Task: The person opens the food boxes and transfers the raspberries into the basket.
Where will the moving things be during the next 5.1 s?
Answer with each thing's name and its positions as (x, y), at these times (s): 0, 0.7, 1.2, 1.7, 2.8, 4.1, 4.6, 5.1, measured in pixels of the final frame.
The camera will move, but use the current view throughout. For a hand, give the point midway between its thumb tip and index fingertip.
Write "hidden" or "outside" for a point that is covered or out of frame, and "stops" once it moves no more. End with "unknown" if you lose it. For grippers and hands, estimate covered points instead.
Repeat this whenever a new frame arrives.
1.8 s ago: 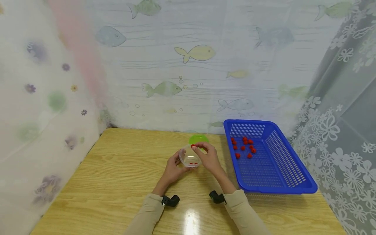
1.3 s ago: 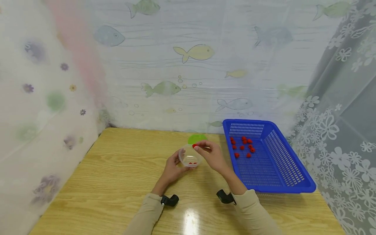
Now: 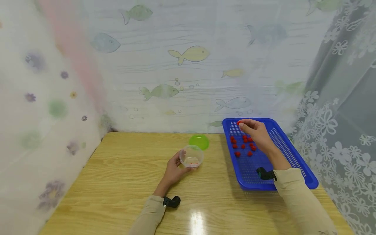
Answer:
red raspberry: (240, 123) (249, 128) (252, 129) (236, 139) stops
right hand: (237, 124) (246, 128) (249, 130) (250, 127) (201, 141) (188, 160) (190, 166) (188, 165)

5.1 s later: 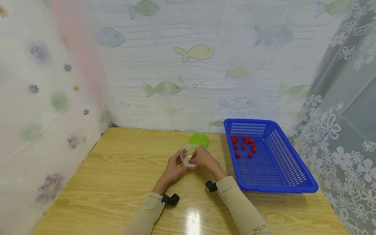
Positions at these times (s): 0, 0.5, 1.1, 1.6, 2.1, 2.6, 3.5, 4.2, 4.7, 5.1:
red raspberry: hidden (190, 160) (191, 158) (191, 157) (191, 154) (194, 146) (195, 143) (225, 126) (243, 123) (253, 123)
right hand: (188, 163) (188, 164) (189, 161) (188, 160) (188, 156) (191, 148) (193, 144) (222, 129) (240, 126) (250, 125)

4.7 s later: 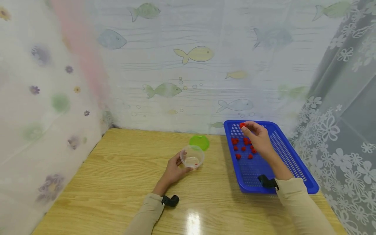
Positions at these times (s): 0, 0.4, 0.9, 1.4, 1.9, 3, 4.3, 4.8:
red raspberry: (242, 125) (253, 124) (258, 125) (259, 132) (267, 154) stops
right hand: (240, 127) (250, 126) (257, 126) (258, 132) (259, 131) (208, 141) (193, 163) (197, 162)

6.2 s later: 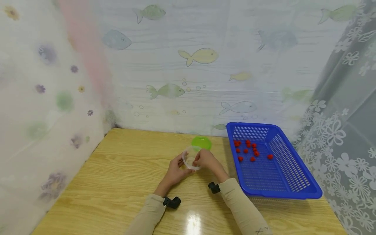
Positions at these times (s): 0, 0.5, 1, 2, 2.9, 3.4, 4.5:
red raspberry: hidden hidden hidden (195, 162) (193, 161) (193, 156) (196, 147)
right hand: (193, 165) (195, 167) (197, 166) (193, 164) (190, 161) (191, 157) (194, 146)

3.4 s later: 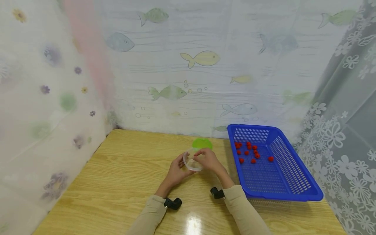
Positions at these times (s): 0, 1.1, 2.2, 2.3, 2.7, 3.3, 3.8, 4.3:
red raspberry: (194, 157) (197, 148) (243, 132) (246, 132) (254, 133) (254, 134) (253, 134) (241, 146)
right hand: (192, 158) (195, 147) (240, 131) (243, 131) (251, 132) stops

